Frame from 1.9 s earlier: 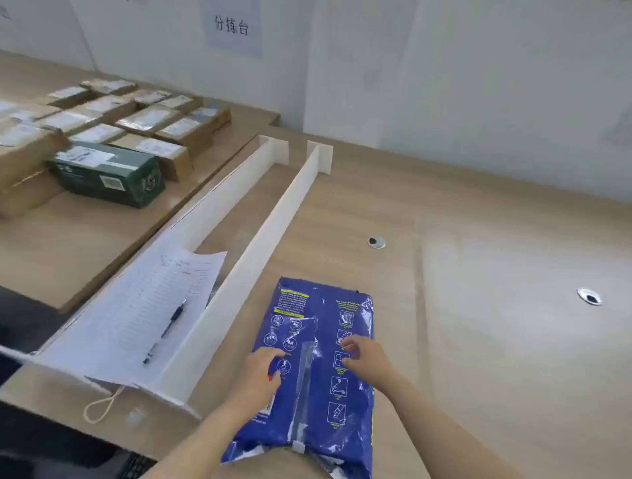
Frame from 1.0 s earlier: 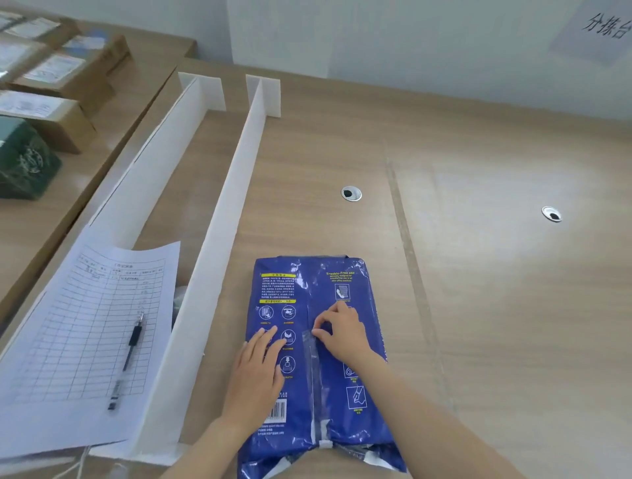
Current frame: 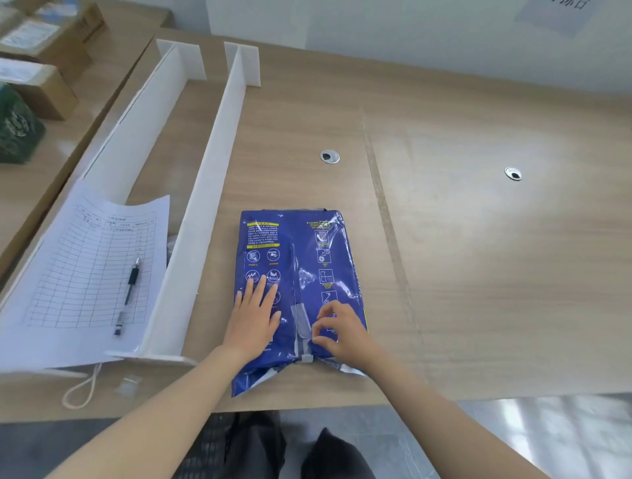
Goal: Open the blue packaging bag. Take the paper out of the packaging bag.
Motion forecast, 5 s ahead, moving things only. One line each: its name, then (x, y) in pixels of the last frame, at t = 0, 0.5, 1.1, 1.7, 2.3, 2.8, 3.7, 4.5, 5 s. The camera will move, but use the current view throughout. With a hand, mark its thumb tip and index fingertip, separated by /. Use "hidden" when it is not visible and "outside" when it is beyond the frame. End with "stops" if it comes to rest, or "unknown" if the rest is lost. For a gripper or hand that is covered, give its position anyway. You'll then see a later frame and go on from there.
strip of clear tape: (303, 331) (318, 389) hidden hidden hidden hidden hidden hidden hidden
stack of blank white paper: hidden hidden hidden hidden (300, 316) (300, 316) (300, 315) (301, 306) (296, 291)
left hand: (278, 307)/(272, 279) (299, 352)/(277, 319) (281, 364)/(276, 331) (289, 355)/(283, 326) (232, 318)/(233, 306) (254, 359)/(268, 324) (259, 368)/(248, 337) (273, 324)/(269, 307) (253, 300)/(283, 331)
right hand: (312, 337)/(313, 338) (336, 416)/(336, 413) (371, 420)/(369, 418) (311, 351)/(305, 329) (384, 297)/(379, 285) (330, 333)/(319, 309) (338, 351)/(324, 312) (328, 324)/(307, 315) (336, 300)/(302, 304)

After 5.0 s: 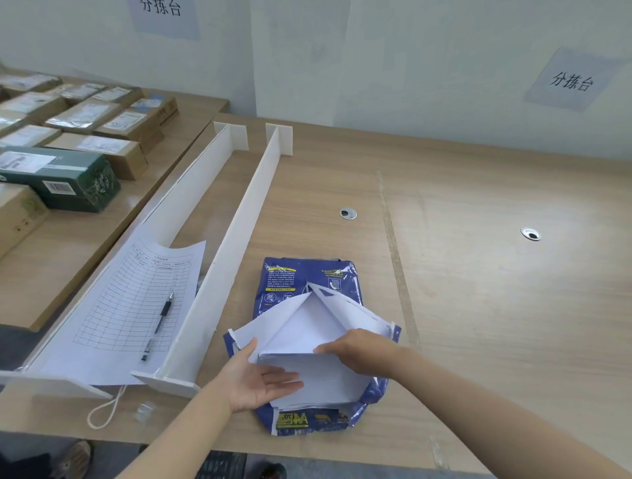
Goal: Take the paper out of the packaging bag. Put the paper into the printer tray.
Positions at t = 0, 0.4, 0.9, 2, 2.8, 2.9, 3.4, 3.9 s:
stack of blank white paper: (304, 331) (315, 333) (327, 334) (610, 331) outside outside outside outside
left hand: (265, 336)/(289, 370) (284, 348)/(297, 338) (301, 335)/(317, 325) (600, 342)/(581, 301) outside outside outside outside
right hand: (340, 342)/(309, 343) (348, 354)/(332, 358) (358, 356)/(364, 370) outside outside outside outside outside

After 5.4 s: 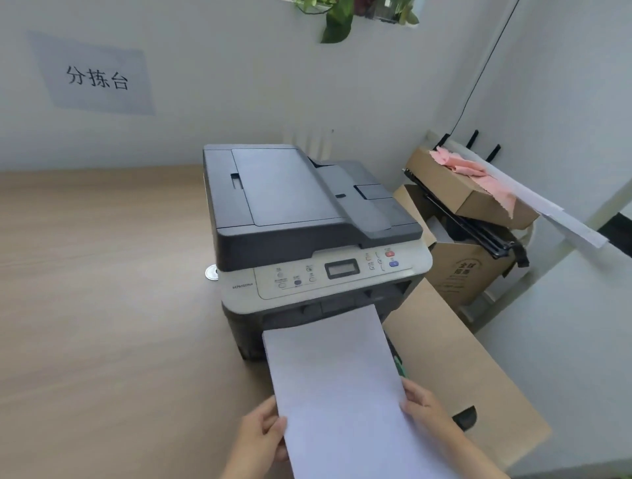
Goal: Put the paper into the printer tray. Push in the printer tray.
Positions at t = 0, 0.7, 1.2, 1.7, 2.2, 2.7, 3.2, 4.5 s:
stack of blank white paper: (341, 400) (370, 395) (366, 398) (356, 385) (349, 381) (355, 381) (355, 381) (355, 358)
black printer paper tray: (400, 380) (400, 380) (400, 380) (400, 380) (400, 380) (400, 380) (400, 380) (346, 379)
left hand: (282, 421)/(294, 396) (308, 398)/(312, 381) (305, 405)/(287, 386) (306, 401)/(286, 385) (311, 405)/(286, 391) (310, 409)/(306, 417) (305, 415)/(317, 434) (322, 440)/(289, 402)
right hand: (394, 407)/(381, 383) (411, 380)/(395, 373) (409, 379)/(392, 371) (391, 353)/(373, 338) (378, 354)/(373, 319) (408, 371)/(398, 358) (410, 368)/(396, 358) (426, 406)/(410, 356)

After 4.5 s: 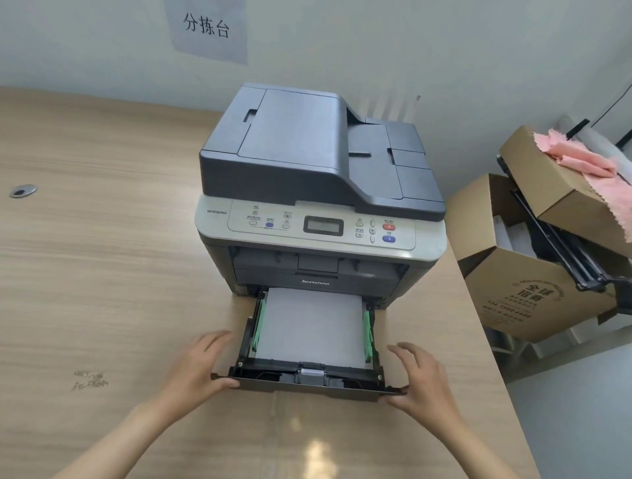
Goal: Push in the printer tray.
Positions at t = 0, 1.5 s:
black printer paper tray: (312, 346) (315, 295)
left hand: (244, 379)/(236, 335) (252, 288)/(228, 264)
right hand: (377, 409)/(385, 351) (381, 306)/(395, 291)

